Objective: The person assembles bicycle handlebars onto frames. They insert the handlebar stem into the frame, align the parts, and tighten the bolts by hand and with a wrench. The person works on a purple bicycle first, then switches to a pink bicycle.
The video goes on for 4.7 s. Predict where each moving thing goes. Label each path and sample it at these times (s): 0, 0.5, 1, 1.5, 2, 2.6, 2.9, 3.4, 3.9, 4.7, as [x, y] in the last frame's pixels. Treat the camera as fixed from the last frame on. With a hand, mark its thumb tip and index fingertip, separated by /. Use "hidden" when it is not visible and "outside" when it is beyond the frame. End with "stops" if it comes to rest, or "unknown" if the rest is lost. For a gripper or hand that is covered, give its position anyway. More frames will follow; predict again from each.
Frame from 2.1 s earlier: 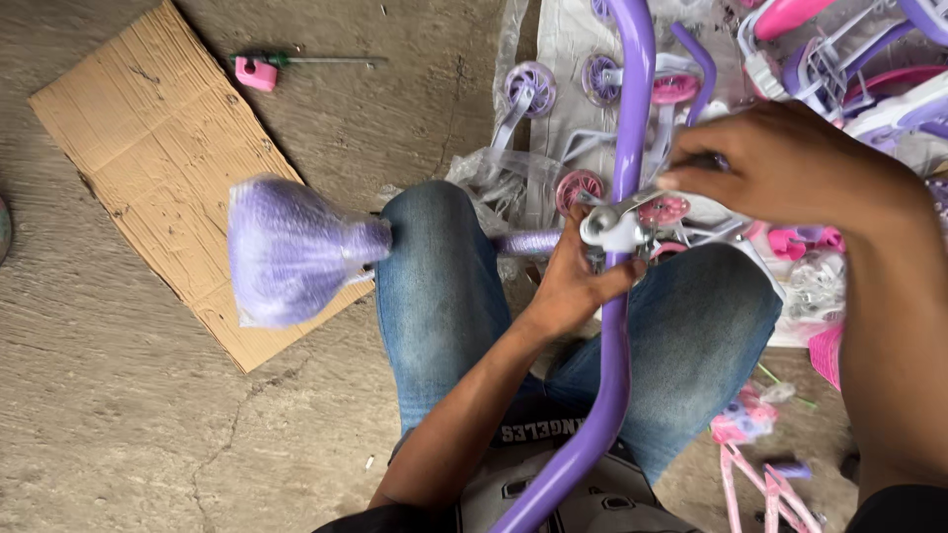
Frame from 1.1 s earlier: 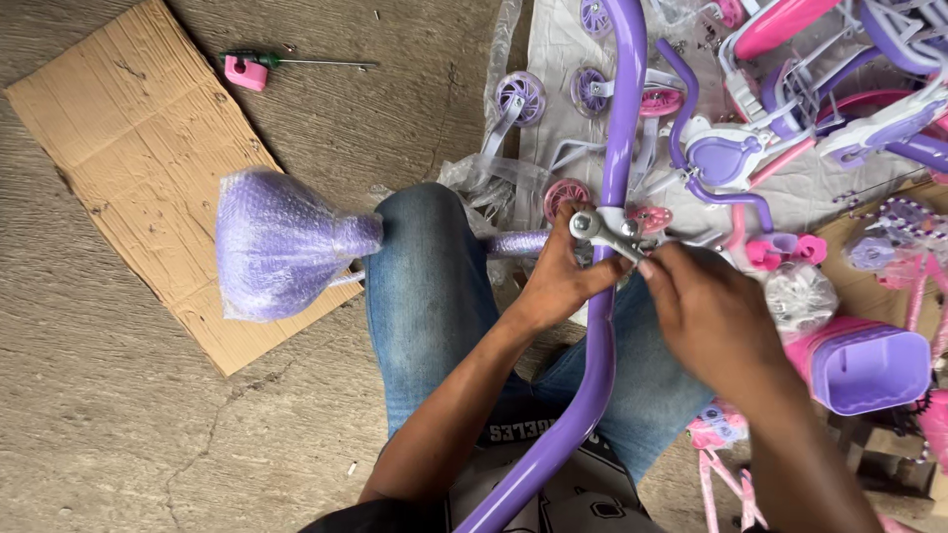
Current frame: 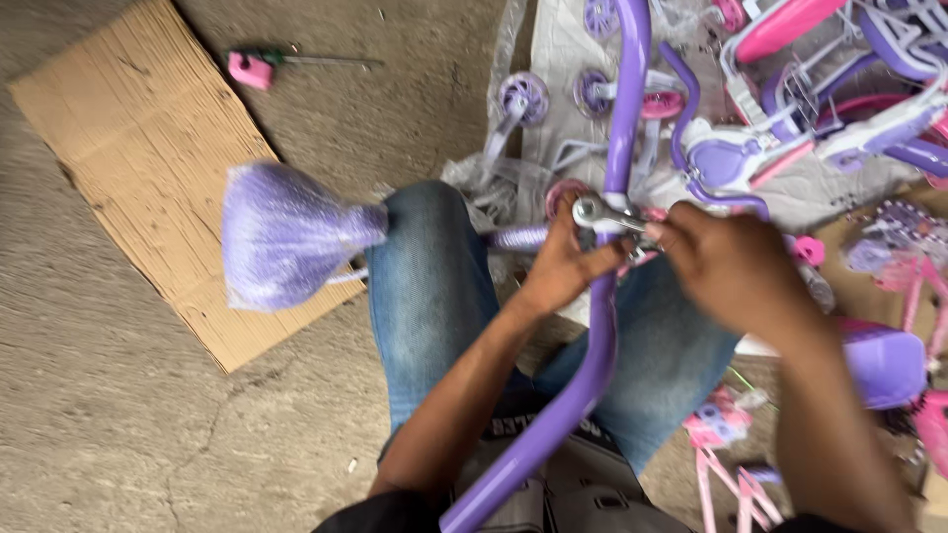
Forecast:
silver wrench: [631, 224] [641, 204] [622, 185] [634, 246] [646, 202] [636, 207] [637, 266] [654, 237] [636, 217] [632, 283]
purple bicycle frame with saddle and handlebar: [512, 237] [514, 242] [514, 239] [518, 242] [518, 245] [519, 243] [523, 250] [520, 260] [525, 258] [521, 250]
left hand: [627, 250]/[606, 208] [632, 263]/[607, 208] [634, 257]/[585, 191] [636, 264]/[619, 218] [632, 254]/[607, 206] [632, 260]/[612, 212] [636, 274]/[616, 230] [634, 284]/[614, 245] [643, 278]/[622, 228] [633, 292]/[612, 250]
right hand: [651, 238]/[664, 237] [677, 198]/[696, 199] [633, 173]/[649, 170] [660, 258]/[678, 266] [675, 199]/[695, 193] [659, 190]/[680, 183] [655, 278]/[671, 290] [697, 237]/[710, 234] [650, 208]/[681, 205] [652, 301]/[674, 327]

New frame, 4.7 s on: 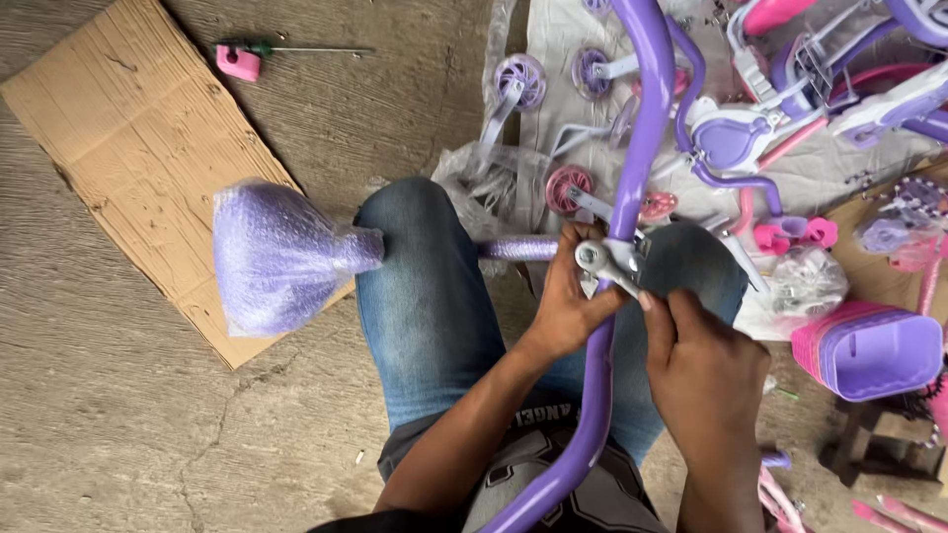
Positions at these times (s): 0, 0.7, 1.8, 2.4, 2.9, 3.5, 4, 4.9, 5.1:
silver wrench: [625, 281] [655, 268] [646, 252] [748, 194] [657, 279] [541, 120] [550, 133] hidden hidden
purple bicycle frame with saddle and handlebar: [510, 249] [509, 248] [505, 251] [507, 254] [507, 244] [515, 178] [567, 200] [670, 354] [808, 336]
left hand: [628, 290]/[605, 246] [636, 269]/[613, 229] [631, 285]/[605, 245] [624, 276]/[601, 242] [613, 237]/[590, 203] [546, 107]/[511, 65] [514, 94]/[477, 64] [327, 296]/[287, 287] [484, 273]/[413, 275]
right hand: [646, 301]/[671, 328] [684, 280]/[704, 284] [656, 245]/[670, 262] [767, 235]/[747, 238] [625, 293]/[628, 298] [507, 168]/[553, 123] [529, 171]/[556, 142] [878, 373]/[902, 353] outside

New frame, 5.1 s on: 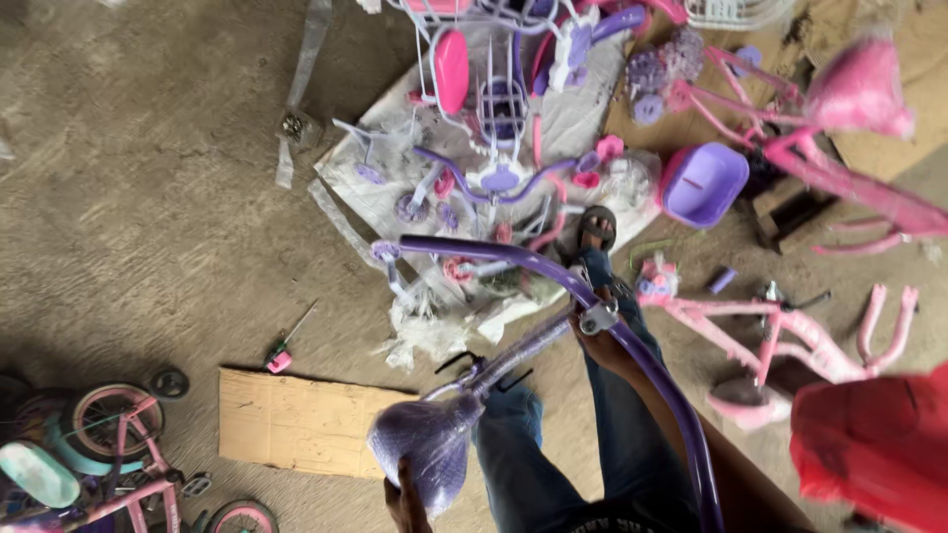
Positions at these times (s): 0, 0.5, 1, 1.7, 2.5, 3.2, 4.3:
purple bicycle frame with saddle and handlebar: [515, 355] [590, 217] [704, 192] [802, 200] [832, 186] [809, 192] [804, 176]
left hand: [403, 436]/[397, 437] [467, 295]/[456, 307] [567, 175]/[527, 173] [729, 104]/[681, 100] [767, 97]/[724, 91] [714, 95]/[677, 96] [715, 107]/[667, 93]
right hand: [564, 305]/[575, 285] [658, 171]/[679, 141] [811, 230]/[814, 222] [875, 262]/[881, 262] [900, 245]/[908, 244] [882, 249]/[885, 243] [887, 212]/[889, 215]

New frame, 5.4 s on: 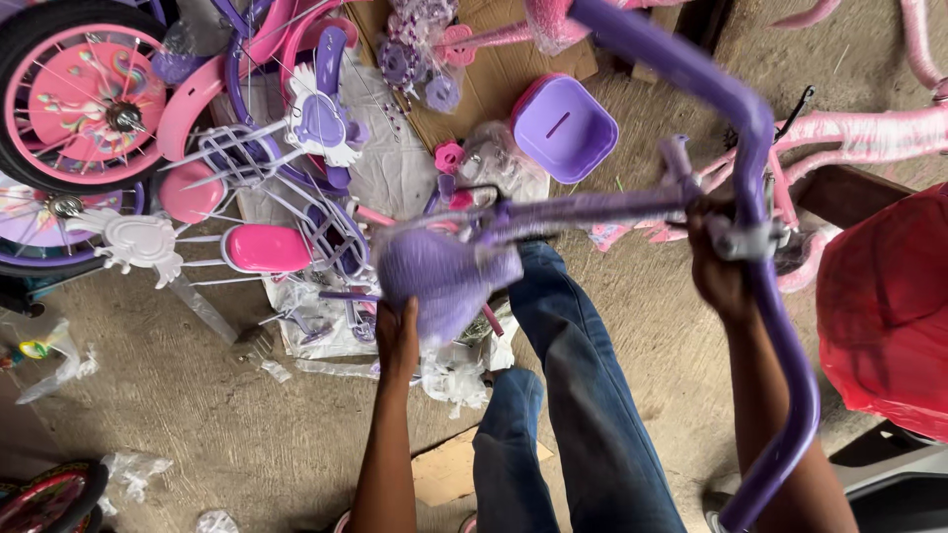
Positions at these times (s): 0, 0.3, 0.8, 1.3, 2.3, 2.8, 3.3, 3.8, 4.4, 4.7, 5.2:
silver wrench: hidden hidden hidden hidden hidden hidden [520, 465] [595, 434] [679, 399] [641, 399] [614, 369]
purple bicycle frame with saddle and handlebar: [581, 212] [599, 137] [569, 146] [564, 137] [560, 131] [547, 154] stops
light pink bicycle frame with saddle: [807, 141] [807, 141] [807, 141] [807, 141] [807, 141] [807, 141] [807, 141] [807, 141] [787, 161] [770, 162] [791, 155]
left hand: [415, 291]/[401, 289] [416, 178]/[396, 190] [402, 135]/[363, 134] [402, 111]/[352, 106] [378, 105]/[338, 110] [504, 359]/[485, 350] [508, 446]/[528, 439] [545, 415]/[559, 420] [662, 352]/[675, 367] [623, 353]/[636, 366] [609, 345]/[618, 357]
right hand: [690, 223]/[698, 206] [701, 105]/[708, 101] [649, 84]/[648, 91] [644, 52]/[644, 58] [665, 53]/[702, 24] [613, 266]/[628, 275] [526, 508]/[526, 475] [713, 286]/[708, 277] [791, 171]/[810, 184] [773, 171]/[776, 176] [793, 169]/[794, 169]

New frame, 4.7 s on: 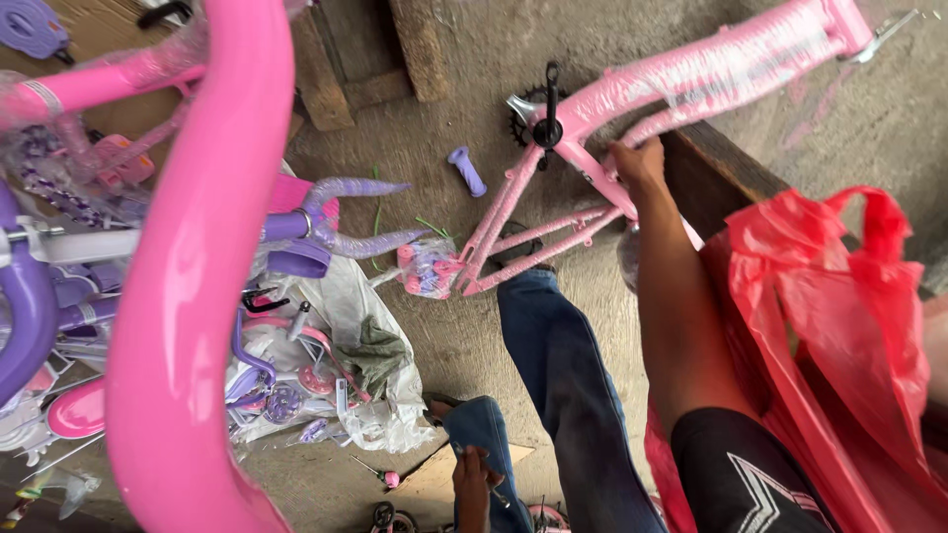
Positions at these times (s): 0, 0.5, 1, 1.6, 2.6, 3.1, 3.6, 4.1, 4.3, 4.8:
silver wrench: [489, 486] [435, 470] [421, 518] outside hidden hidden hidden outside outside [396, 511]
light pink bicycle frame with saddle: [600, 116] [598, 117] [601, 181] [614, 388] outside outside [346, 517] [332, 488] [335, 458] [361, 391]
left hand: [466, 427]/[488, 437] [424, 442]/[446, 447] [411, 492]/[434, 489] outside outside outside outside outside/[383, 531] [376, 524]/[386, 520] [389, 493]/[390, 492]
right hand: [606, 129]/[620, 129] [607, 137]/[614, 133] [600, 159]/[601, 166] [554, 330]/[552, 347] outside outside [351, 504]/[350, 504] [341, 477]/[340, 469] [347, 451]/[348, 444] [418, 394]/[412, 370]

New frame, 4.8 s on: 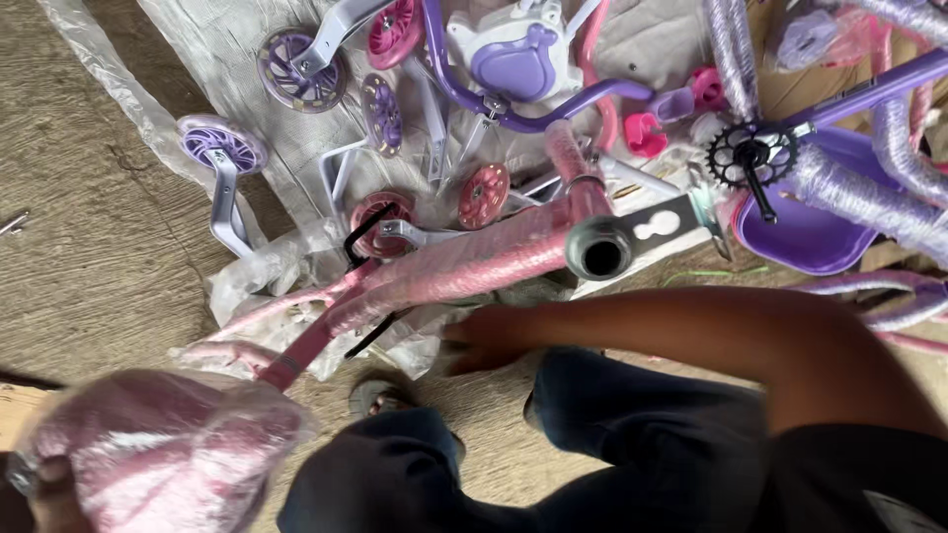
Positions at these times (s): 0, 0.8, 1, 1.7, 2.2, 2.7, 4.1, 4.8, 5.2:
silver wrench: [21, 477] outside outside [33, 463] [89, 442] [146, 477] hidden [446, 230] [448, 253]
light pink bicycle frame with saddle: [422, 278] [382, 253] [381, 264] [401, 260] [469, 221] [497, 245] [490, 235] [505, 240] [421, 257]
light pink handlebar with stem: [604, 126] [633, 149] [659, 199] [874, 217] outside [755, 174] [520, 88] [565, 97] [619, 94]
left hand: [85, 421]/[77, 419] [49, 388]/outside [56, 418]/[45, 427] [115, 409]/[71, 429] [166, 391]/[85, 425] [231, 418]/[162, 451] unknown
right hand: [449, 375]/[445, 340] [593, 181]/[583, 154] [633, 213]/[629, 192] [872, 235]/[873, 177] outside [718, 191]/[762, 118] [502, 105]/[524, 33] [527, 130]/[522, 90] [588, 131]/[582, 100]

